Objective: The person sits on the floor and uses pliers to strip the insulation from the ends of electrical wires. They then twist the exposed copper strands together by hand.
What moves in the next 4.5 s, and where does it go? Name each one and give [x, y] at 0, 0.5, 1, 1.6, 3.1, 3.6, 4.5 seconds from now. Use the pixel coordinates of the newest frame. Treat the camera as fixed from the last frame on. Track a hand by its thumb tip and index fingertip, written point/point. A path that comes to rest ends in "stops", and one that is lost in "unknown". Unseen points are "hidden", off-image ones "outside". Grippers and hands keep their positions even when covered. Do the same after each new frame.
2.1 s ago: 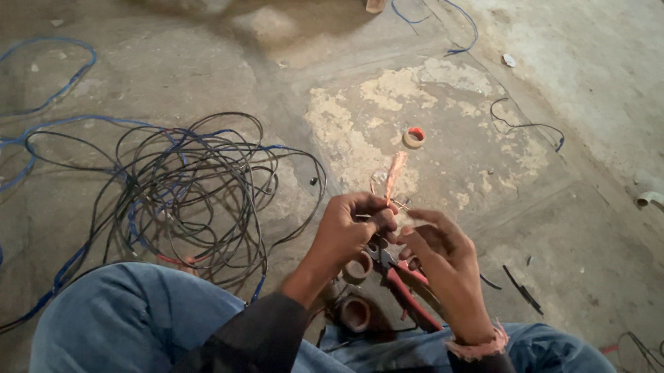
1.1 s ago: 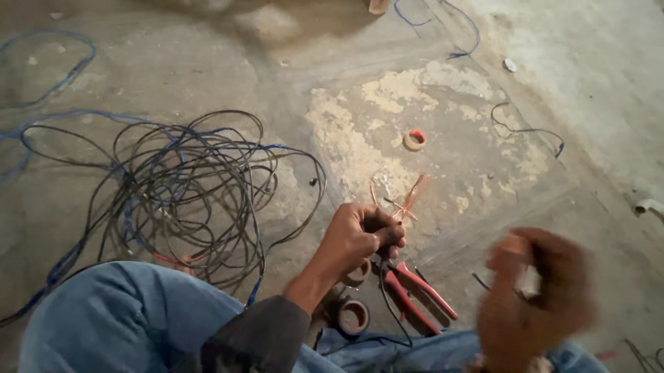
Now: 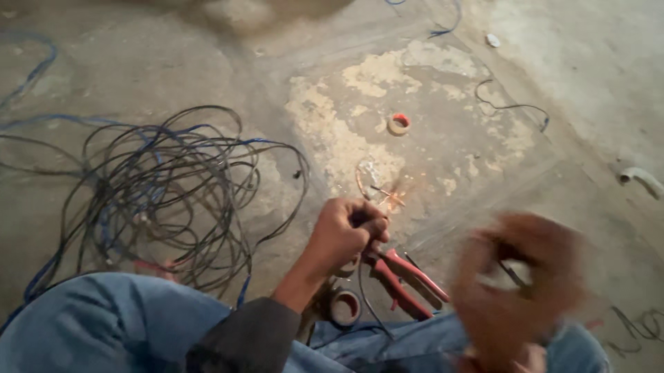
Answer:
red-handled pliers: [390, 269] [390, 269] [390, 269] [383, 269] [404, 222] [412, 228] [387, 233]
short black wire: [360, 271] [360, 269] [358, 266] [319, 279] [334, 194] [338, 193] [348, 194]
left hand: [382, 222]/[384, 225] [385, 222]/[388, 224] [382, 219]/[384, 219] [342, 200]/[341, 200] [345, 190]/[337, 193] [345, 192]/[336, 195] [353, 184]/[355, 188]
right hand: [453, 231]/[480, 216] [406, 227]/[426, 191] [478, 213]/[472, 218] [387, 254]/[394, 246] [395, 242]/[402, 216] [393, 276]/[378, 222] [385, 255]/[370, 229]

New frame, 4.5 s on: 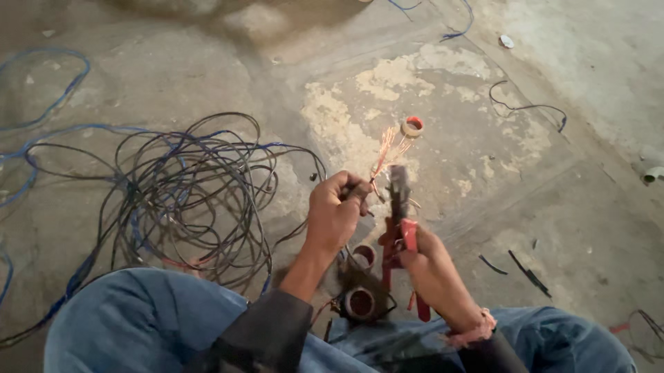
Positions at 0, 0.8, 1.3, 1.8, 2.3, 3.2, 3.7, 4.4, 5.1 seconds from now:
red-handled pliers: [402, 230] [390, 241] [393, 229] [399, 227] [400, 224] [392, 227] [387, 235] [411, 222] [410, 231]
short black wire: [363, 194] [360, 203] [360, 200] [356, 202] [354, 203] [357, 199] [335, 230] [355, 249] [345, 258]
left hand: [368, 184]/[370, 188] [360, 204]/[357, 203] [367, 199]/[370, 196] [373, 198]/[375, 196] [375, 203]/[372, 190] [367, 196]/[378, 185] [363, 179]/[358, 164] [361, 212]/[388, 203] [366, 218]/[394, 214]
right hand: [400, 252]/[385, 227] [392, 270]/[380, 254] [387, 248]/[383, 238] [394, 238]/[397, 229] [394, 233]/[400, 221] [391, 232]/[404, 220] [387, 243]/[397, 231] [406, 237]/[420, 202] [403, 255]/[409, 202]

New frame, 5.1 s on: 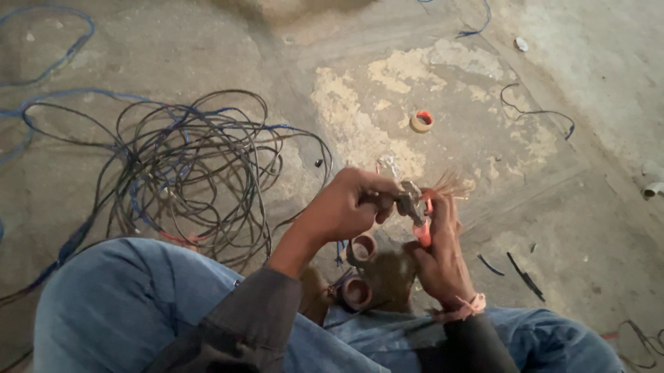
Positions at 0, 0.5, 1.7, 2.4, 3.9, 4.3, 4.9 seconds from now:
red-handled pliers: [421, 222] [405, 218] [406, 218] [499, 208] [395, 241] stops
short black wire: [351, 245] [355, 244] [358, 249] [362, 232] [374, 203] [378, 218] [381, 228]
bundle of copper strands: hidden hidden hidden [415, 191] [421, 183] [392, 169] [379, 175]
left hand: [376, 206]/[405, 204] [373, 197]/[388, 191] [374, 195]/[388, 185] [367, 169]/[365, 166] [375, 190]/[370, 154] [375, 165]/[370, 168] [368, 171]/[369, 177]
right hand: [409, 246]/[419, 193] [403, 251]/[393, 208] [400, 230]/[402, 234] [472, 219]/[473, 203] [419, 182]/[423, 181] [403, 181]/[405, 169] [387, 182]/[390, 170]

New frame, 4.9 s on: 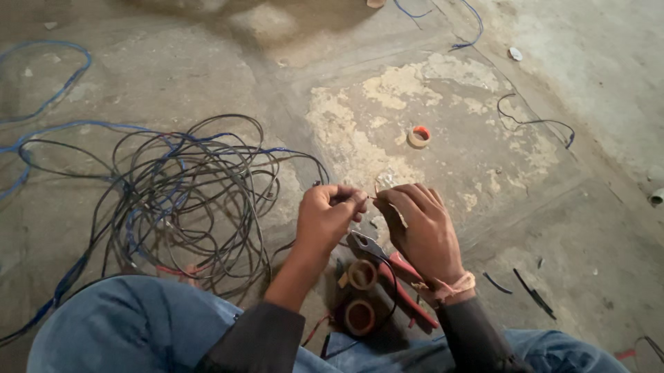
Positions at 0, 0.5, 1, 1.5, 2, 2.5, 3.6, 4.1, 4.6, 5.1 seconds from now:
left hand: [361, 193]/[364, 199] [367, 198]/[365, 205] [346, 200]/[355, 197] [359, 188]/[355, 183] [372, 192]/[364, 201] [354, 199]/[361, 194] [352, 193]/[350, 198] [354, 192]/[357, 191] [342, 201]/[354, 189] [336, 195]/[349, 186]
right hand: [380, 206]/[382, 195] [381, 210]/[380, 199] [382, 201]/[382, 200] [389, 194]/[381, 206] [394, 199]/[386, 192] [393, 200]/[385, 211] [394, 201]/[391, 194] [396, 198]/[392, 207] [399, 206]/[405, 171] [403, 199]/[396, 194]

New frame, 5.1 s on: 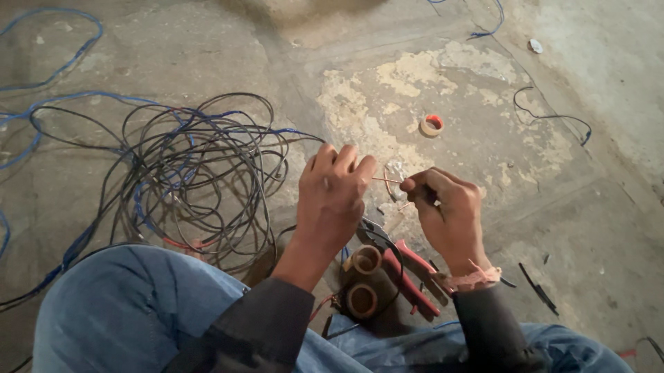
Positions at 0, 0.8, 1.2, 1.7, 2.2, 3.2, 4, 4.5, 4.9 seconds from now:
bundle of copper strands: [388, 180] [382, 168] [386, 176] [376, 163] [389, 172] [369, 166] [407, 183] [414, 191] [411, 187]
left hand: [348, 181]/[362, 172] [353, 174]/[361, 175] [355, 173]/[361, 174] [347, 168]/[355, 169] [361, 171]/[365, 168] [353, 169]/[358, 163] [397, 213]/[393, 202] [398, 211]/[399, 205] [395, 209]/[401, 204]
right hand: [415, 188]/[408, 183] [400, 183]/[401, 166] [416, 174]/[416, 179] [429, 161]/[417, 187] [417, 175]/[413, 172] [408, 206]/[406, 201] [427, 204]/[420, 198] [421, 202]/[417, 197] [416, 208]/[414, 199]

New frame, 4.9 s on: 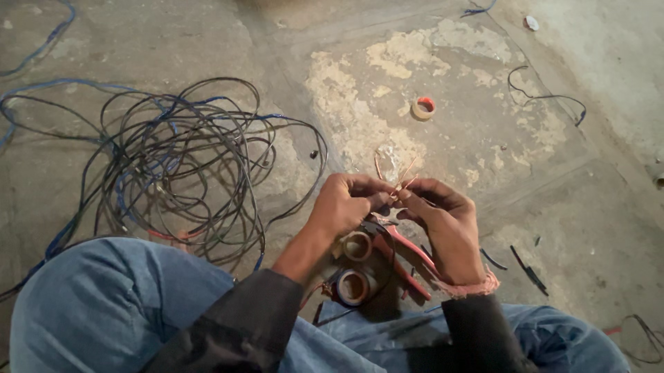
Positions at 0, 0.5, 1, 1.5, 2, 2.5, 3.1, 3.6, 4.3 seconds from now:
bundle of copper strands: [404, 176] [396, 192] [406, 189] [401, 193] [407, 192] [409, 190] [407, 204] [408, 191] [385, 166]
twisted copper wire piece: [396, 193] [399, 194] [399, 194] [408, 194] [401, 195] [405, 196] [417, 211] [402, 201] [398, 189]
left hand: [387, 198]/[393, 193] [389, 194]/[395, 195] [390, 190]/[391, 189] [385, 197]/[392, 183] [385, 198]/[388, 189] [388, 217]/[397, 196] [385, 199]/[373, 186] [392, 214]/[388, 202] [362, 185]/[369, 177]
right hand: [408, 197]/[406, 188] [398, 198]/[403, 189] [406, 196]/[412, 188] [407, 191]/[413, 188] [414, 194]/[401, 207] [408, 202]/[401, 221] [411, 203]/[412, 179] [401, 206]/[401, 205] [405, 203]/[407, 193]

